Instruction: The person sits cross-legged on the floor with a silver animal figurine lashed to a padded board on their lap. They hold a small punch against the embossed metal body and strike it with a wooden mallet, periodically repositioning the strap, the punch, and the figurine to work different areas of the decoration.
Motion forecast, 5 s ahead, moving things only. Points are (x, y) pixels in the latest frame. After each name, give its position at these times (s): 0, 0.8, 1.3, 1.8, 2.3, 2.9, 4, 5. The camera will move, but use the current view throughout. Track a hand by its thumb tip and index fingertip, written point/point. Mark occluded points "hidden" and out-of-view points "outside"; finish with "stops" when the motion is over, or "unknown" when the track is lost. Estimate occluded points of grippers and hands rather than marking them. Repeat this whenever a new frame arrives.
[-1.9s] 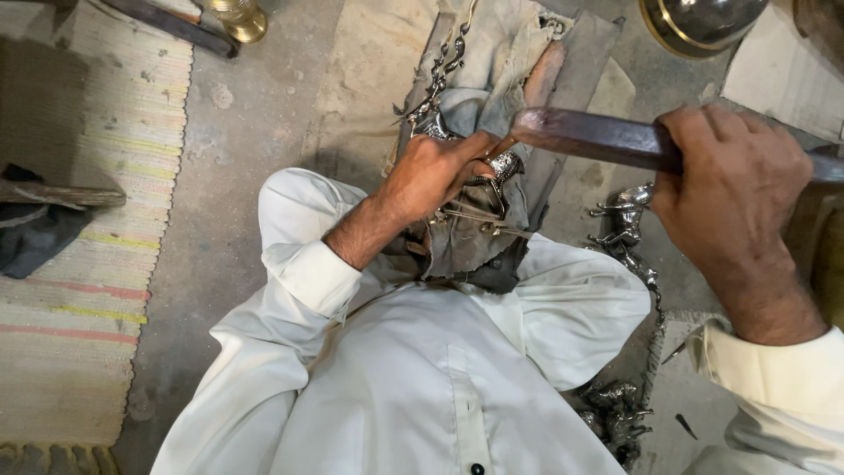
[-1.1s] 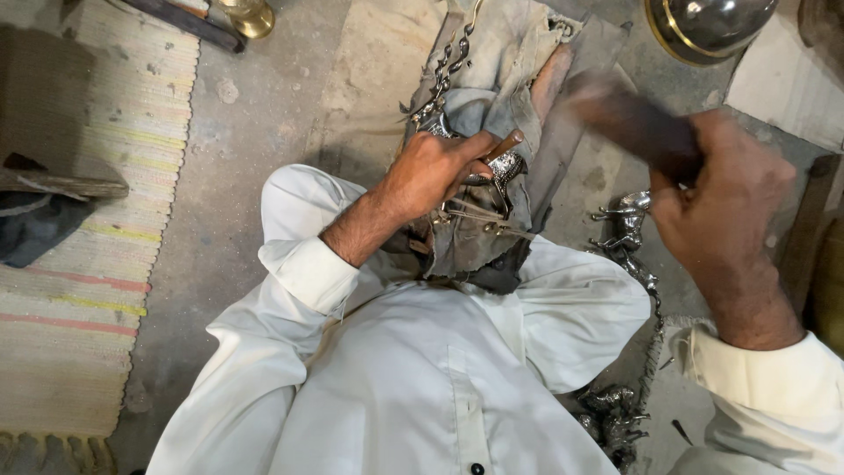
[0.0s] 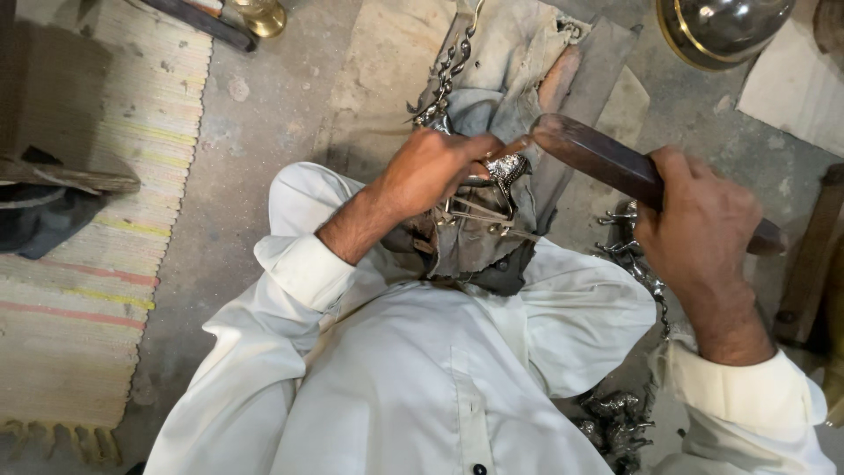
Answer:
dark wooden mallet bar: (649, 179) (658, 101) (645, 138) (644, 133) (608, 125) (591, 119) (630, 90) (524, 186)
small metal punch: (508, 150) (480, 141) (481, 142) (475, 140) (442, 133) (405, 122) (451, 112) (405, 58)
left hand: (472, 169)/(490, 147) (476, 166)/(465, 148) (477, 167)/(471, 140) (472, 167)/(465, 140) (453, 164)/(441, 140) (432, 146)/(417, 126) (441, 142)/(448, 120) (444, 58)/(424, 38)
right hand: (647, 198)/(658, 175) (620, 145)/(658, 124) (634, 146)/(645, 118) (630, 141)/(634, 117) (595, 156)/(617, 131) (587, 138)/(592, 106) (602, 109)/(587, 58) (509, 217)/(525, 208)

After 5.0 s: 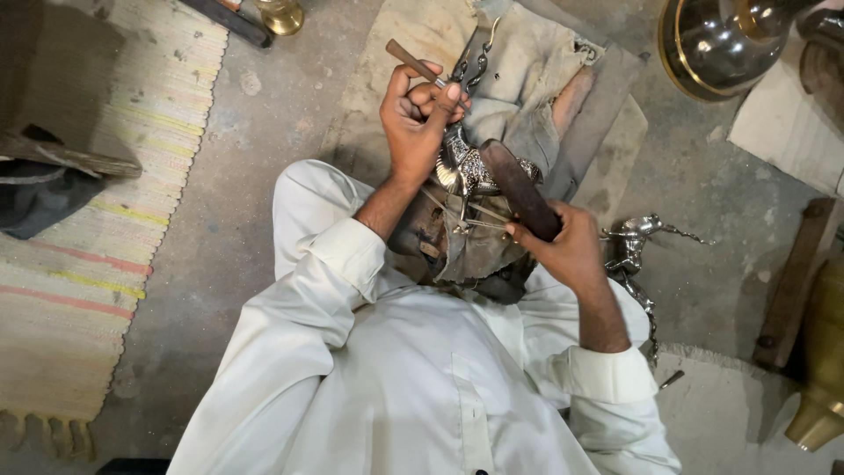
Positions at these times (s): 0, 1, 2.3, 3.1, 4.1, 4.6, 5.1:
dark wooden mallet bar: (526, 199) (590, 147) (637, 124) (615, 102) (584, 89) (584, 90) (596, 112)
small metal punch: (422, 70) (464, 138) (461, 151) (452, 152) (447, 162) (446, 167) (446, 176)
left hand: (460, 72)/(442, 52) (460, 166)/(466, 142) (455, 171)/(462, 144) (460, 173)/(460, 152) (467, 177)/(458, 165) (465, 177)/(461, 162) (463, 182)/(455, 185)
right hand: (511, 229)/(526, 220) (576, 172)/(603, 143) (625, 133)/(620, 106) (609, 112)/(599, 89) (587, 104)/(575, 96) (573, 104)/(556, 92) (571, 118)/(565, 110)

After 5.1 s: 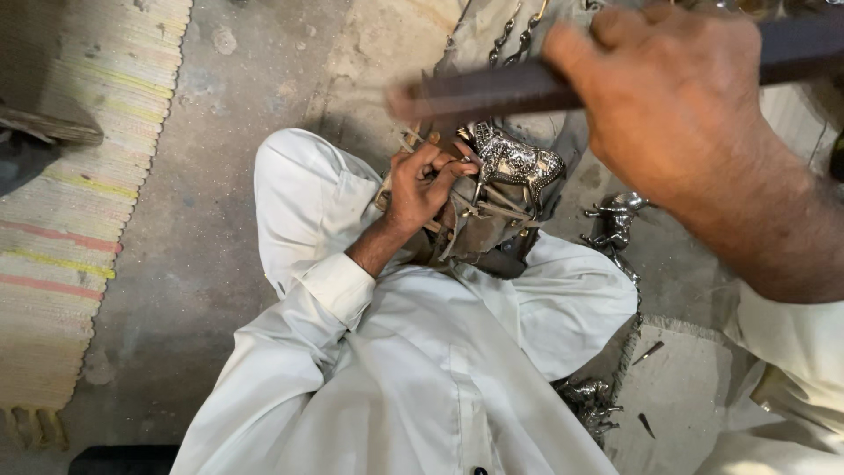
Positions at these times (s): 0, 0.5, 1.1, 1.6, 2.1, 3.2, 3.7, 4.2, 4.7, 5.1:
dark wooden mallet bar: (613, 75) (611, 68) (647, 95) (653, 121) (655, 144) (644, 122) (657, 92) (657, 79) (647, 73) (647, 81)
small metal punch: (446, 146) (450, 148) (460, 153) hidden hidden hidden (469, 124) (462, 128) (461, 130) (451, 130)
left hand: (463, 154)/(455, 156) (462, 157)/(471, 146) (466, 160)/(467, 161) (467, 158)/(475, 146) (471, 164)/(478, 153) (478, 133)/(476, 114) (473, 139)/(477, 116) (471, 140)/(474, 121) (470, 144)/(472, 122) (473, 145)/(467, 128)
right hand: (587, 82)/(581, 73) (607, 82)/(596, 72) (623, 86)/(610, 76) (639, 113)/(629, 99) (649, 134)/(639, 127) (616, 135)/(627, 93) (640, 87)/(618, 63) (623, 83)/(618, 60) (619, 69)/(611, 56) (651, 88)/(632, 72)

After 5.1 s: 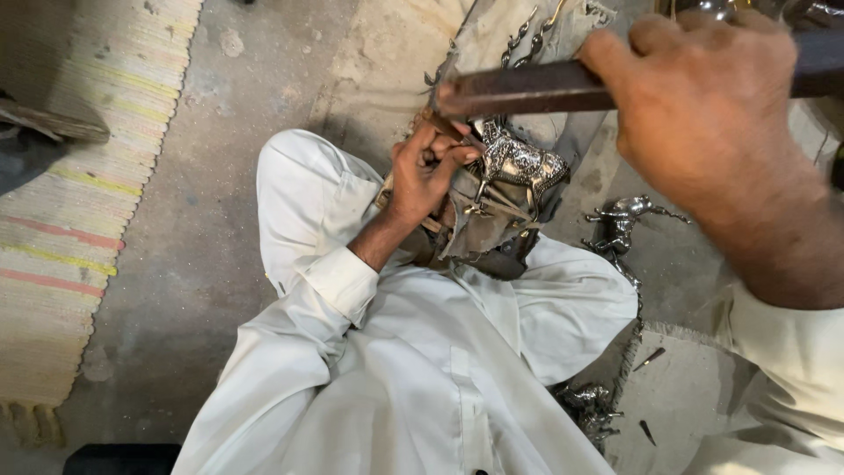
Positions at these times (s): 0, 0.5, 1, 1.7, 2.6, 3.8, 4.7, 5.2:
dark wooden mallet bar: (640, 80) (646, 101) (651, 106) (653, 114) (513, 309) stops
small metal punch: (451, 131) (472, 147) (476, 147) (474, 149) hidden (445, 211) (438, 215) (458, 249)
thin grey-tan strap: (500, 207) (500, 207) (500, 207) (500, 207) (472, 201) (490, 209) stops
left hand: (472, 145)/(467, 129) (465, 150)/(477, 138) (471, 159)/(475, 143) (481, 164)/(475, 147) (467, 117)/(455, 79) (444, 223)/(455, 196) (445, 228)/(441, 223) (452, 258)/(452, 247)
right hand: (644, 89)/(626, 73) (646, 93)/(638, 82) (648, 108)/(641, 88) (646, 108)/(647, 95) (533, 251)/(550, 233) (508, 235)/(535, 220) (542, 230)/(554, 212) (553, 245)/(577, 222)

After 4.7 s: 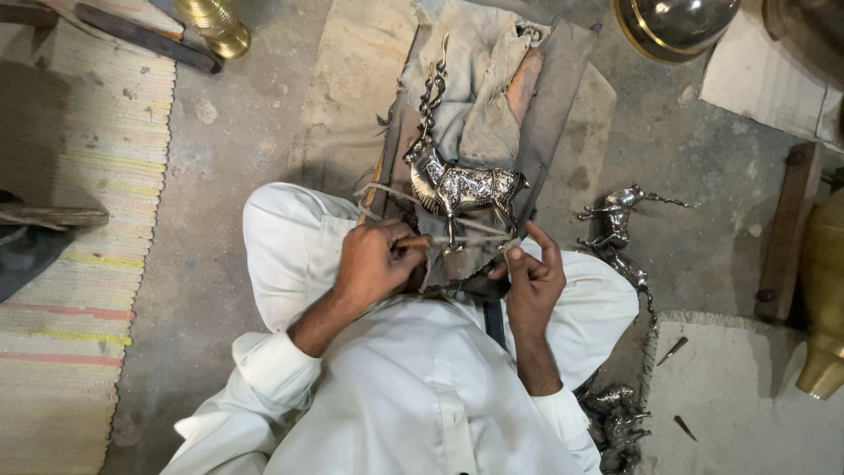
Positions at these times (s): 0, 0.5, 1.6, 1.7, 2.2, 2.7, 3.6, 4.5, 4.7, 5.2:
small metal punch: (411, 243) (437, 273) (405, 258) (405, 258) (406, 256) (407, 255) (400, 215) (381, 282) (372, 269) (361, 302)
embossed silver antelope figurine: (467, 187) (467, 187) (500, 191) (493, 180) (481, 167) (481, 167) (494, 158) stops
thin grey-tan strap: (459, 235) (460, 231) (450, 229) (450, 229) (450, 229) (452, 235) (445, 255) (427, 256) (421, 257) (427, 272)
left hand: (420, 254)/(417, 250) (432, 283)/(431, 271) (423, 225)/(417, 221) (424, 232)/(422, 227) (400, 258)/(388, 227) (418, 237)/(414, 203) (403, 251)/(410, 199) (369, 266)/(386, 256) (361, 260)/(389, 255) (359, 301)/(366, 288)
right hand: (516, 244)/(528, 222) (533, 255)/(554, 228) (566, 150)/(561, 136) (545, 121)/(540, 108) (514, 193)/(517, 187) (466, 256)/(471, 245) (463, 229)/(472, 205) (461, 238)/(478, 208) (451, 262)/(476, 235) (458, 288)/(477, 265)

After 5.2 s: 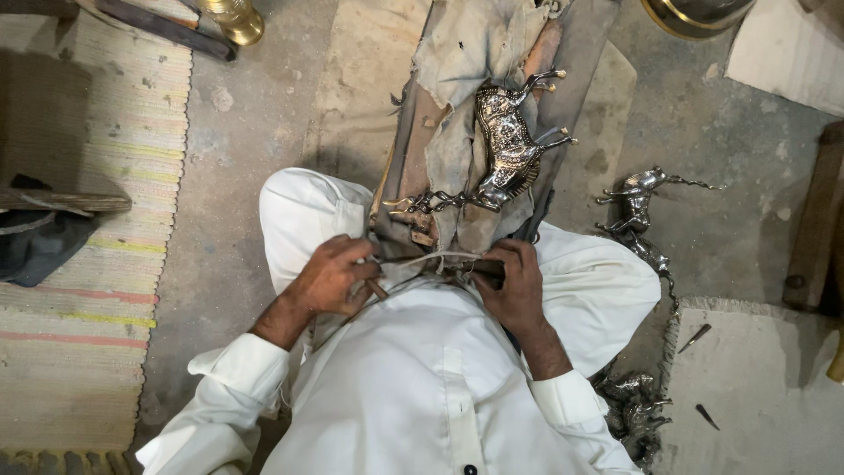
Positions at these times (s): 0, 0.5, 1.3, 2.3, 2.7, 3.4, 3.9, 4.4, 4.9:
small metal punch: (373, 286) (398, 289) (439, 300) (440, 223) (443, 234) (416, 246) (376, 187) (320, 126) hidden
embossed silver antelope figurine: (508, 140) (508, 140) (508, 140) (503, 157) (498, 163) stops
thin grey-tan strap: (438, 256) (446, 255) (494, 291) (478, 227) (478, 235) (474, 247) (454, 219) (409, 187) (438, 207)
left hand: (371, 285)/(378, 272) (392, 294)/(404, 287) (427, 294)/(437, 280) (437, 242)/(445, 221) (450, 244)/(450, 236) (421, 254)/(432, 228) (398, 208)/(394, 188) (338, 125)/(330, 104) (416, 77)/(441, 90)
right hand: (470, 273)/(489, 249) (466, 282)/(480, 255) (533, 301)/(545, 297) (499, 219)/(526, 188) (503, 217)/(516, 207) (503, 251)/(512, 241) (518, 222)/(514, 231) (484, 219)/(520, 180) (510, 217)/(531, 183)

